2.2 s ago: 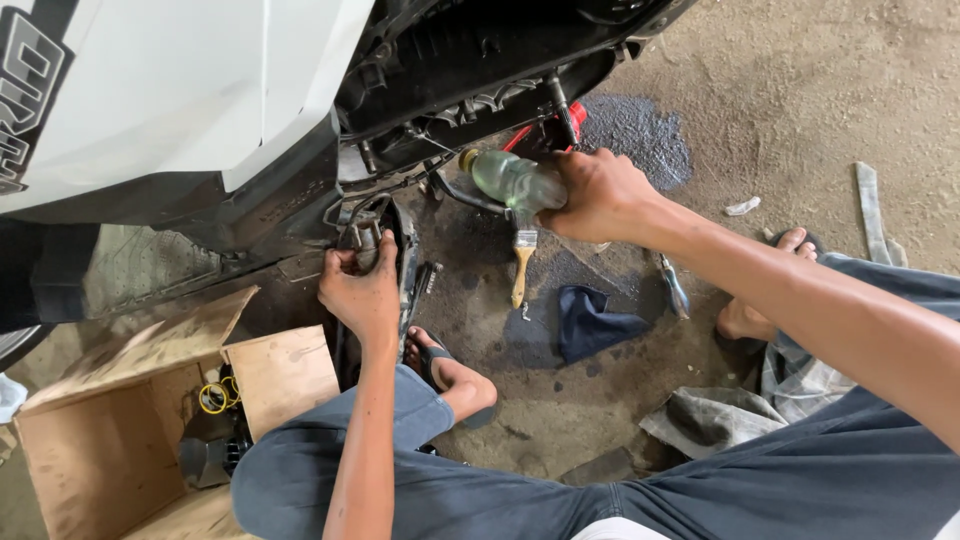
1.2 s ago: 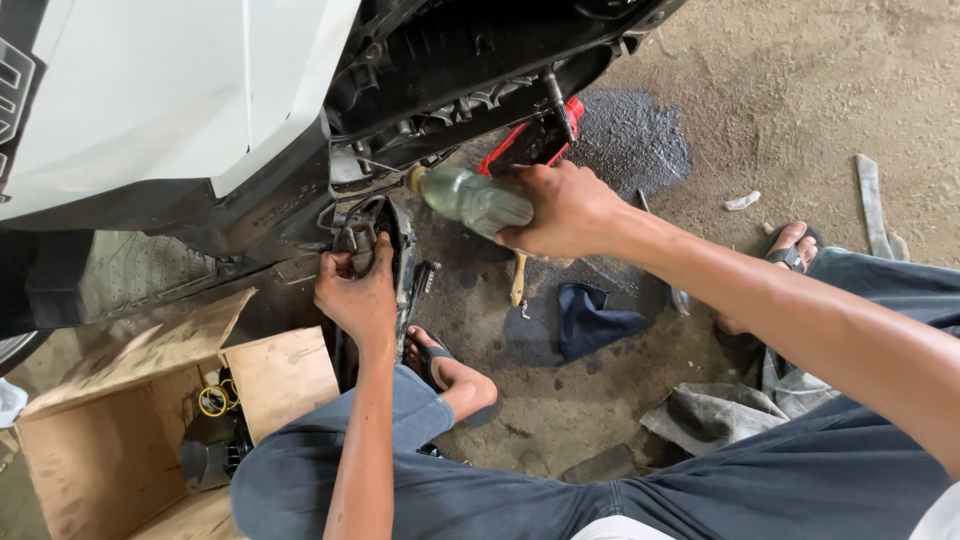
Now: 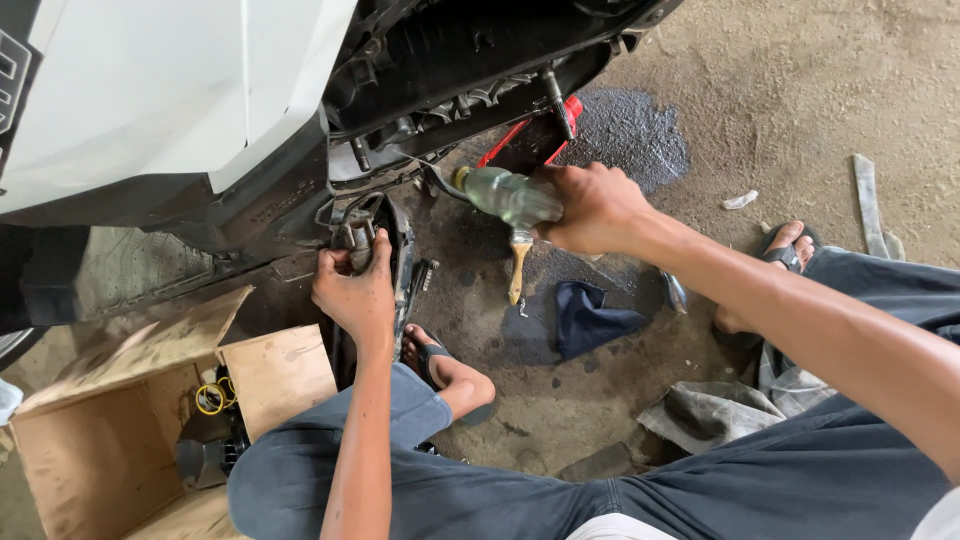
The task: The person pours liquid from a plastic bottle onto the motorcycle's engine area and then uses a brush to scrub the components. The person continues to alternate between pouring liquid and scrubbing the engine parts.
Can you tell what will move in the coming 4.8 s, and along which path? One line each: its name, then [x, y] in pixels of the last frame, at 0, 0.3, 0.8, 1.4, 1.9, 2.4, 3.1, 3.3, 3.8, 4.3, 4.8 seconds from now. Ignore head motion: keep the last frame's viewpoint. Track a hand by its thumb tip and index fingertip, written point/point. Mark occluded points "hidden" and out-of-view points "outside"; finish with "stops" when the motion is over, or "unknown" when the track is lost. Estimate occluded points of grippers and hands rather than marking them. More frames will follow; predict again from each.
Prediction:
clear plastic bottle with yellow cap: [513, 197] [497, 187] [495, 192] [530, 174] [514, 242] [471, 239] [483, 241] [491, 238] [501, 229] [492, 237] [490, 236]
right hand: [537, 236]/[551, 203] [519, 226]/[529, 190] [516, 229]/[526, 188] [544, 212]/[553, 169] [528, 248]/[536, 242] [465, 245]/[485, 241] [477, 252]/[507, 233] [486, 249]/[508, 232] [498, 241]/[508, 227] [487, 245]/[506, 228] [484, 245]/[496, 233]

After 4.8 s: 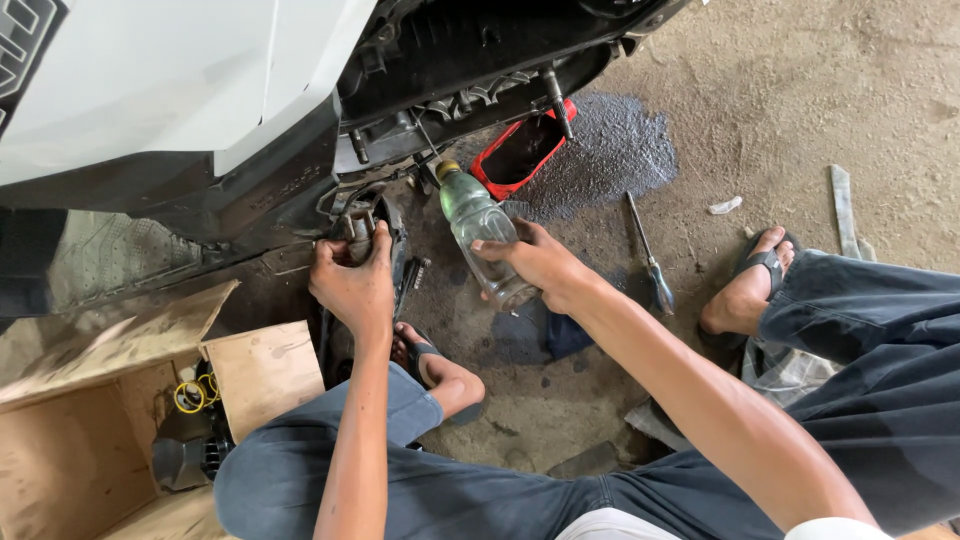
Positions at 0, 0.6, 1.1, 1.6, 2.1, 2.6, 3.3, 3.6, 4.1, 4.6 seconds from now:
clear plastic bottle with yellow cap: [485, 235] [510, 252] [455, 247] [467, 236] [509, 230] [484, 251] [488, 249] [462, 269] [457, 278] [458, 263]
right hand: [479, 244]/[489, 234] [504, 260]/[517, 257] [434, 244]/[466, 251] [453, 231]/[481, 241] [499, 227]/[517, 238] [475, 254]/[488, 257] [482, 259]/[494, 255] [471, 280]/[487, 267] [463, 287]/[478, 271] [463, 278]/[493, 256]

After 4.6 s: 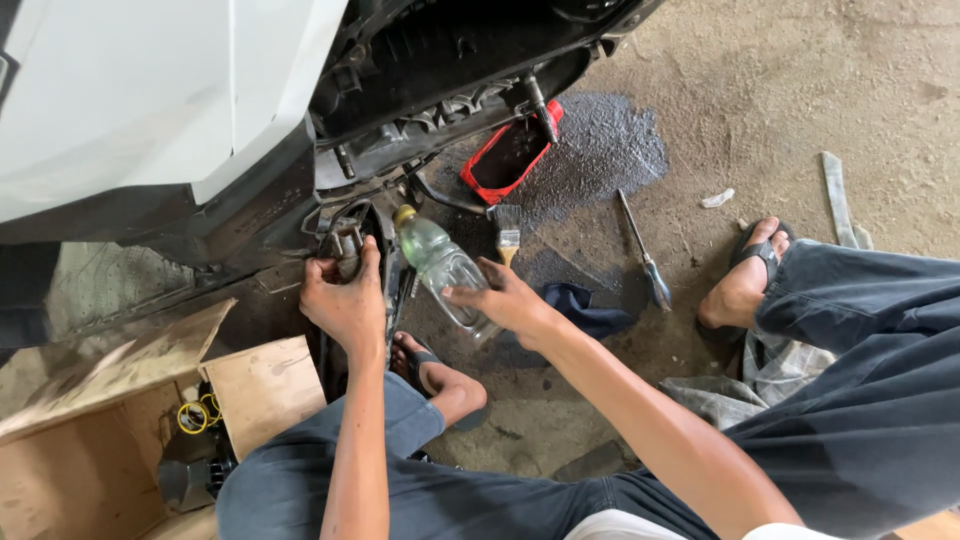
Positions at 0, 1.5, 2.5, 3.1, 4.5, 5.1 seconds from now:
clear plastic bottle with yellow cap: [447, 273] [443, 249] [448, 269] [490, 240] [544, 228] [553, 232]
right hand: [452, 287]/[483, 264] [448, 263]/[463, 250] [430, 270]/[466, 265] [479, 245]/[501, 249] [531, 232]/[552, 235] [545, 241]/[563, 241]

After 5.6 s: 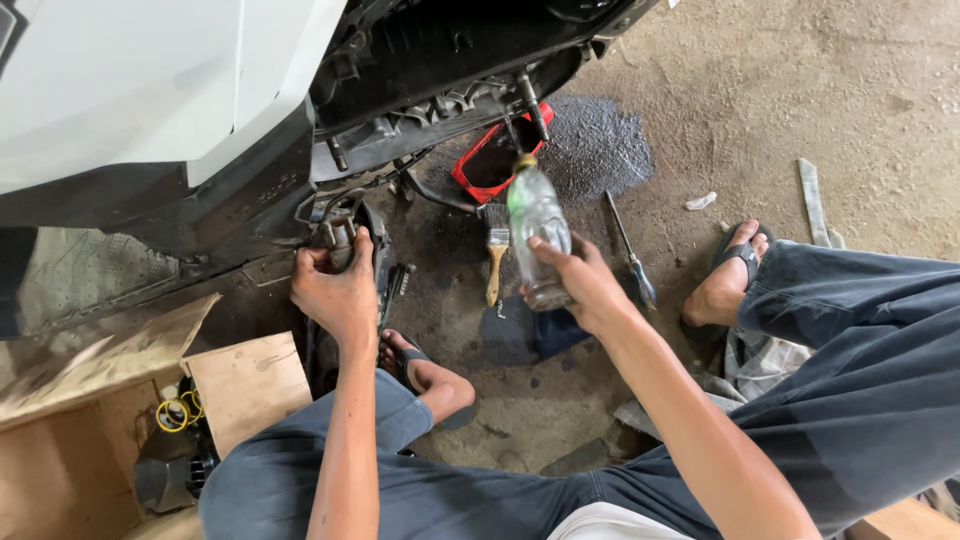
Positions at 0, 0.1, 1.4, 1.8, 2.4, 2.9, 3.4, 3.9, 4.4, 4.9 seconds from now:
clear plastic bottle with yellow cap: [540, 233] [545, 226] [651, 89] [659, 92] [669, 87] [662, 107] [650, 109] [700, 66] [650, 53] [629, 55]
right hand: [532, 239]/[548, 239] [539, 234]/[553, 236] [694, 116]/[686, 49] [702, 102]/[688, 53] [719, 98]/[699, 48] [713, 122]/[690, 64] [698, 126]/[674, 66] [722, 65]/[747, 9] [686, 40]/[703, 23] [639, 53]/[662, 18]

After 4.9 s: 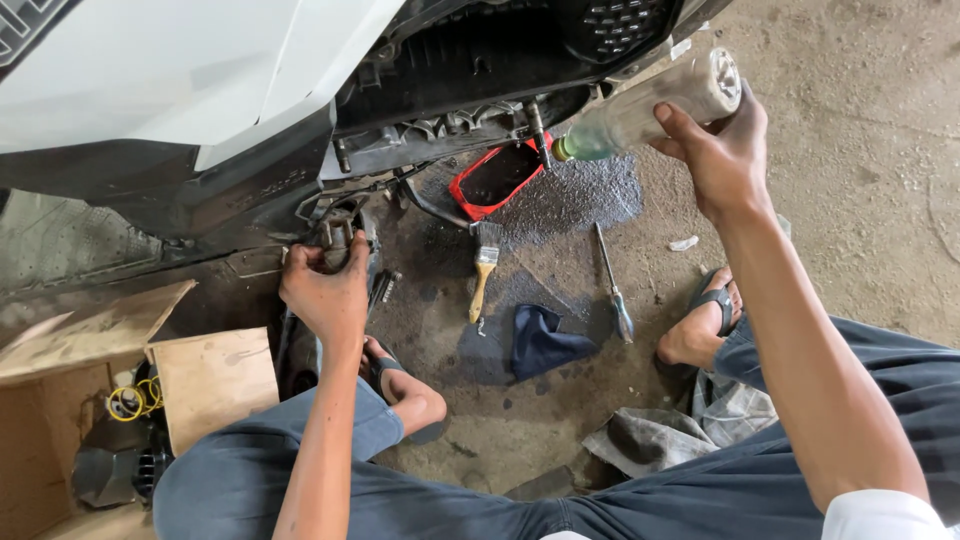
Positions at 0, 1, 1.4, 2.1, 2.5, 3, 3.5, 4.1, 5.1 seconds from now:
clear plastic bottle with yellow cap: [651, 110] [647, 117] [589, 142] [561, 159] [560, 166] [536, 183] [540, 191] [530, 202] [519, 207]
right hand: [662, 109]/[685, 82] [634, 139]/[701, 101] [570, 167]/[639, 124] [544, 192]/[607, 155] [545, 197]/[608, 154] [520, 215]/[578, 178] [524, 224]/[575, 181] [528, 238]/[577, 207] [518, 229]/[549, 210]

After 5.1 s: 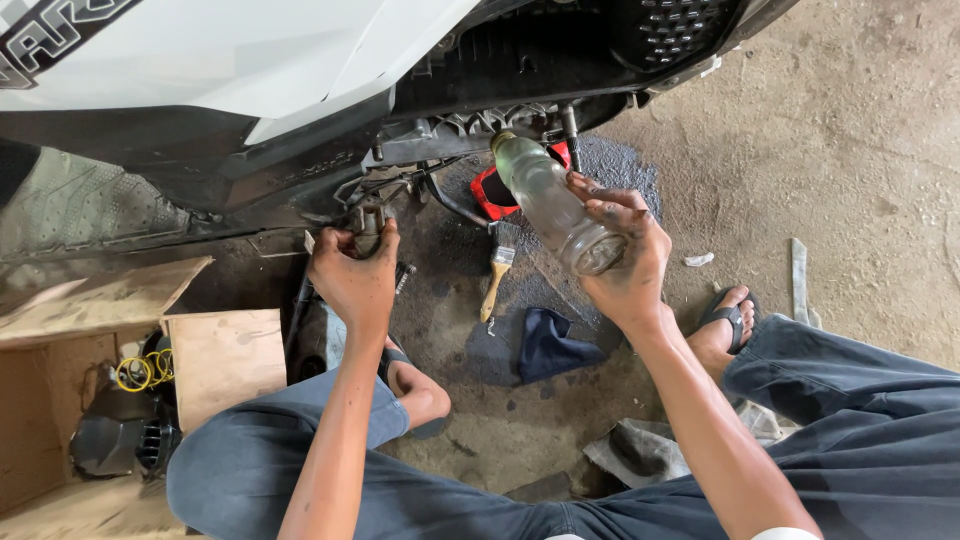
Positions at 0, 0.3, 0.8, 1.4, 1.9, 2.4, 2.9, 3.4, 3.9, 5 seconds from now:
clear plastic bottle with yellow cap: [555, 204] [547, 210] [536, 217] [523, 230] [526, 228] [525, 223] [650, 175] [765, 169] [745, 176] [653, 126]
right hand: [551, 226]/[586, 209] [551, 229]/[582, 214] [539, 243]/[570, 226] [526, 262]/[554, 250] [527, 261]/[560, 246] [526, 258]/[562, 241] [643, 204]/[711, 161] [752, 198]/[860, 155] [738, 206]/[840, 163] [618, 139]/[698, 81]

